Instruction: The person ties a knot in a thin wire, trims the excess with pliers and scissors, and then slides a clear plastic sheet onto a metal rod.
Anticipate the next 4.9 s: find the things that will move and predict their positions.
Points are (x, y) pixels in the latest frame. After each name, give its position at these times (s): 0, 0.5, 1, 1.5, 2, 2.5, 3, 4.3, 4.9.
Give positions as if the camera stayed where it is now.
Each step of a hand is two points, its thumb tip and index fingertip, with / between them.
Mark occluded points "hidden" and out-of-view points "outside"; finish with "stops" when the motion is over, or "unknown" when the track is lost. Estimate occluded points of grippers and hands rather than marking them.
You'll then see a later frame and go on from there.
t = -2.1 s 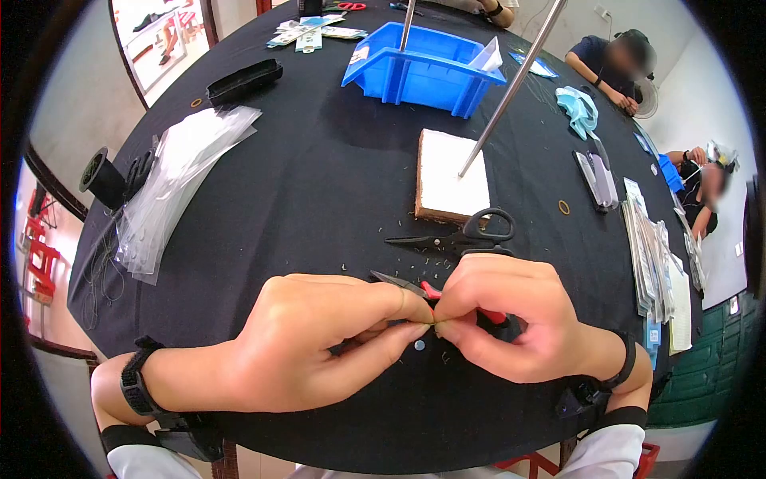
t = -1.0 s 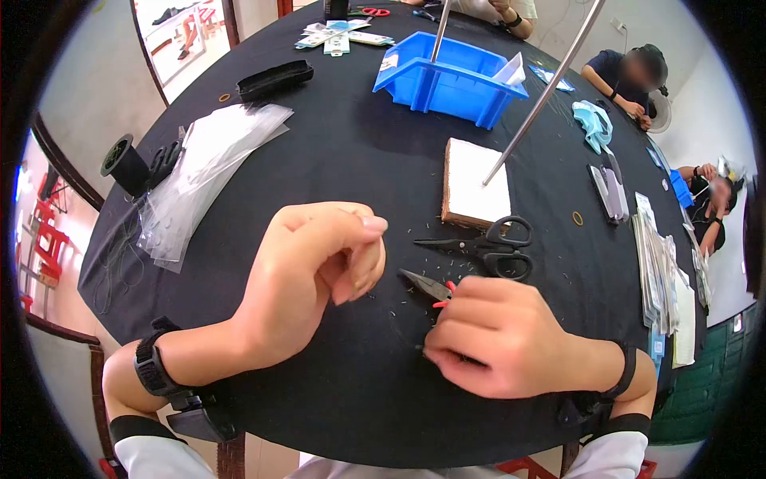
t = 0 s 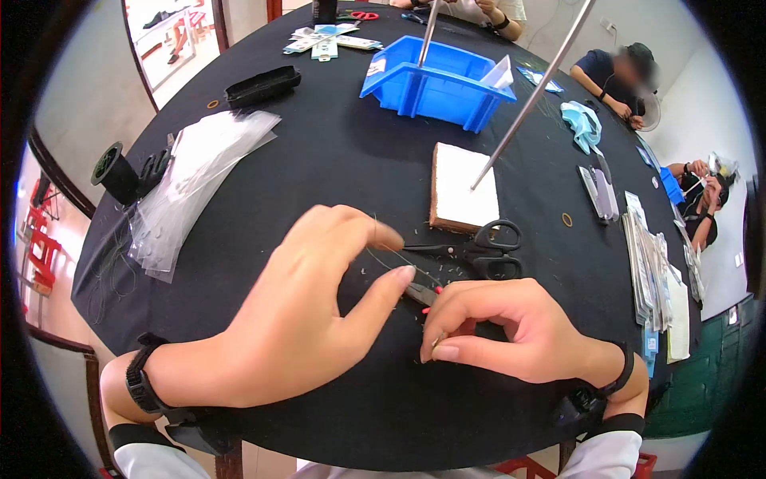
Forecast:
thin green wire with hooks: (413, 265) (457, 249) (450, 247) (513, 194) (446, 201) (449, 203) (441, 240) (445, 302) (448, 306)
left hand: (384, 273)/(392, 240) (346, 188)/(416, 214) (349, 211)/(430, 238) (338, 192)/(422, 236) (427, 364)/(458, 335) (418, 369)/(448, 334) (435, 322)/(463, 295) (422, 317)/(428, 303) (426, 309)/(435, 299)
right hand: (439, 353)/(430, 352) (483, 298)/(467, 316) (505, 290)/(478, 301) (584, 193)/(571, 219) (506, 262)/(495, 282) (523, 277)/(504, 290) (486, 326)/(480, 345) (467, 324)/(466, 289) (458, 315)/(459, 305)

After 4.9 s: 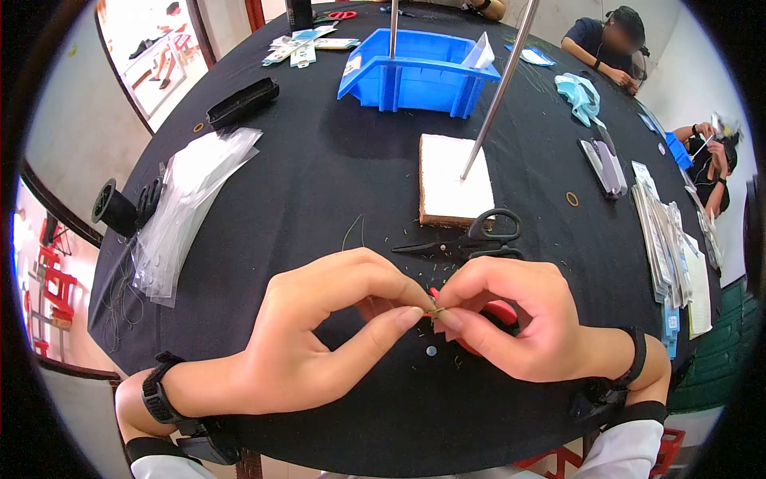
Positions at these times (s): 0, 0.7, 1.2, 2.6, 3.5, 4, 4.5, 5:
thin green wire with hooks: (433, 313) (433, 324) (435, 326) (429, 334) (431, 330) (429, 317) (430, 321) (430, 329)
left hand: (407, 319)/(417, 307) (410, 332)/(416, 317) (413, 330)/(418, 311) (411, 338)/(415, 324) (412, 334)/(414, 326) (402, 328)/(408, 313) (402, 332)/(405, 325) (403, 334)/(406, 327)
right hand: (447, 321)/(446, 311) (453, 327)/(449, 325) (448, 332)/(443, 328) (449, 330)/(446, 327) (452, 329)/(448, 326) (451, 330)/(449, 321) (449, 320)/(445, 331) (452, 318)/(451, 345)

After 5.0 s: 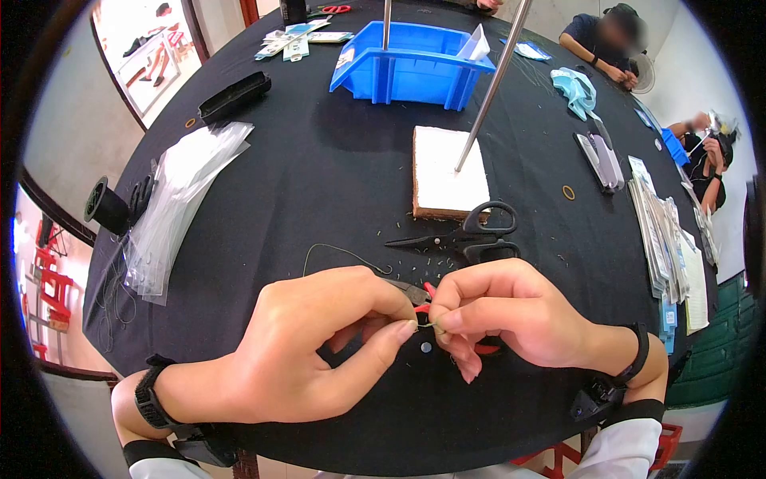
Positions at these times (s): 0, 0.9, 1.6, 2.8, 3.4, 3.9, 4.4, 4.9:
thin green wire with hooks: (424, 325) (451, 282) (419, 332) (428, 321) (388, 241) (366, 333) (379, 335) (426, 312)
left hand: (396, 330)/(399, 323) (411, 339)/(419, 356) (405, 292)/(428, 301) (423, 330)/(436, 338) (361, 243)/(403, 284) (338, 234)/(391, 254) (351, 240)/(396, 261) (411, 319)/(431, 330)
right hand: (446, 313)/(446, 342) (490, 276)/(491, 274) (460, 343)/(459, 344) (458, 325)/(444, 306) (380, 385)/(338, 355) (380, 391)/(361, 378) (389, 395)/(381, 372) (455, 305)/(440, 287)

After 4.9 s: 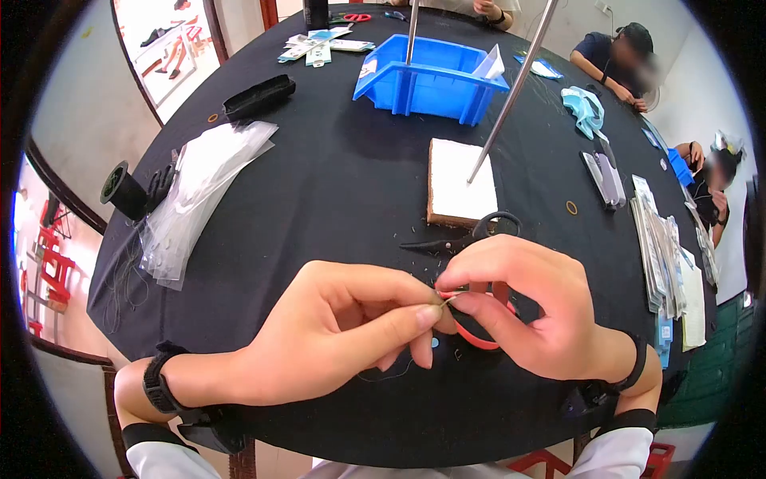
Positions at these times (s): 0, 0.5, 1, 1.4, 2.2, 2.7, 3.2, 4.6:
thin green wire with hooks: (440, 304) (439, 311) (432, 304) (403, 350) (387, 337) (386, 338) (381, 345) (397, 327)
red and black needle-nose pliers: (452, 303) (452, 303) (452, 303) (441, 299) (485, 244) (475, 254) (468, 264) (476, 267)
left hand: (428, 308)/(443, 321) (431, 319)/(440, 332) (417, 309)/(430, 325) (396, 264)/(413, 287) (377, 244)/(401, 256) (381, 247)/(405, 252) (385, 252)/(410, 260) (400, 267)/(415, 287)
right hand: (466, 300)/(455, 281) (468, 313)/(456, 290) (454, 307)/(459, 282) (471, 354)/(479, 319) (509, 281)/(494, 252) (492, 299)/(478, 252) (490, 296)/(482, 271) (470, 298)/(497, 288)

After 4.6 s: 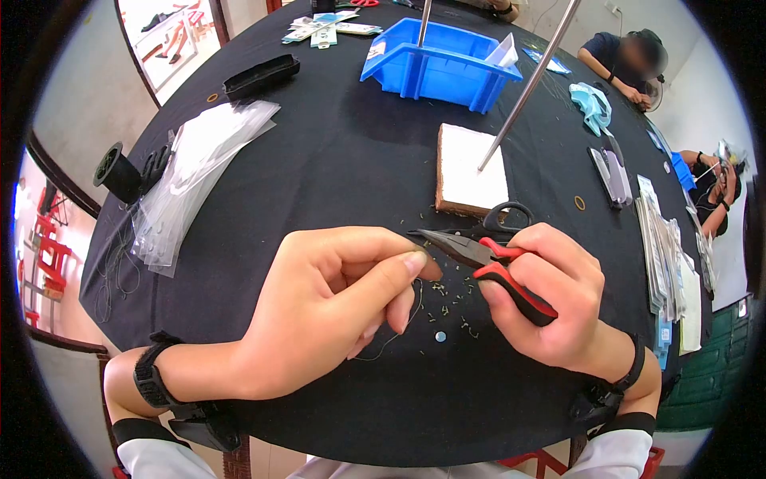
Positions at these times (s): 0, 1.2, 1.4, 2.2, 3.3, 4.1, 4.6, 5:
red and black needle-nose pliers: (491, 259) (488, 255) (486, 255) (472, 268) (466, 282) stops
left hand: (413, 256)/(426, 278) (404, 241)/(404, 257) (404, 244)/(406, 257) (405, 238)/(407, 243) (421, 261)/(423, 262) (422, 268)/(426, 264) (421, 272)/(426, 273) (422, 273)/(421, 278)
right hand: (482, 291)/(511, 282) (477, 291)/(511, 280) (481, 286)/(513, 278) (485, 319)/(464, 299) (475, 332)/(465, 332) (478, 332)/(466, 337) stops

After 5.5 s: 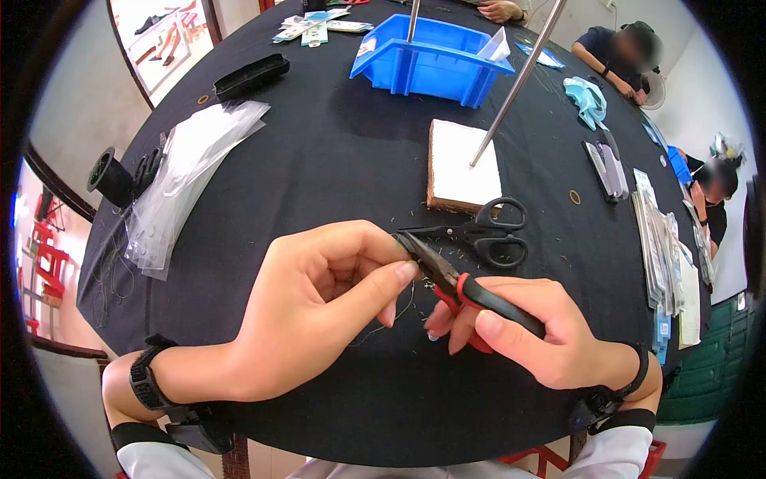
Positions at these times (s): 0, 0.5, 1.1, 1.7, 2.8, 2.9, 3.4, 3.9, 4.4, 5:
red and black needle-nose pliers: (456, 286) (455, 291) (456, 287) (459, 284) (466, 284) (466, 284) (466, 284) (464, 282) (476, 271) (475, 270)
left hand: (412, 267)/(411, 273) (411, 275)/(408, 286) (410, 270)/(408, 280) (407, 268)/(404, 280) (407, 267)/(407, 272) (404, 266)/(404, 271) (406, 276)/(404, 277) (405, 268)/(405, 272) (387, 248)/(393, 255) (394, 259)/(399, 258)
right hand: (476, 322)/(454, 328) (458, 331)/(465, 326) (476, 329)/(461, 333) (481, 317)/(461, 329) (486, 310)/(479, 341) (483, 312)/(480, 340) (488, 305)/(477, 346) (474, 322)/(473, 321) (474, 327)/(483, 290) (477, 317)/(493, 290)

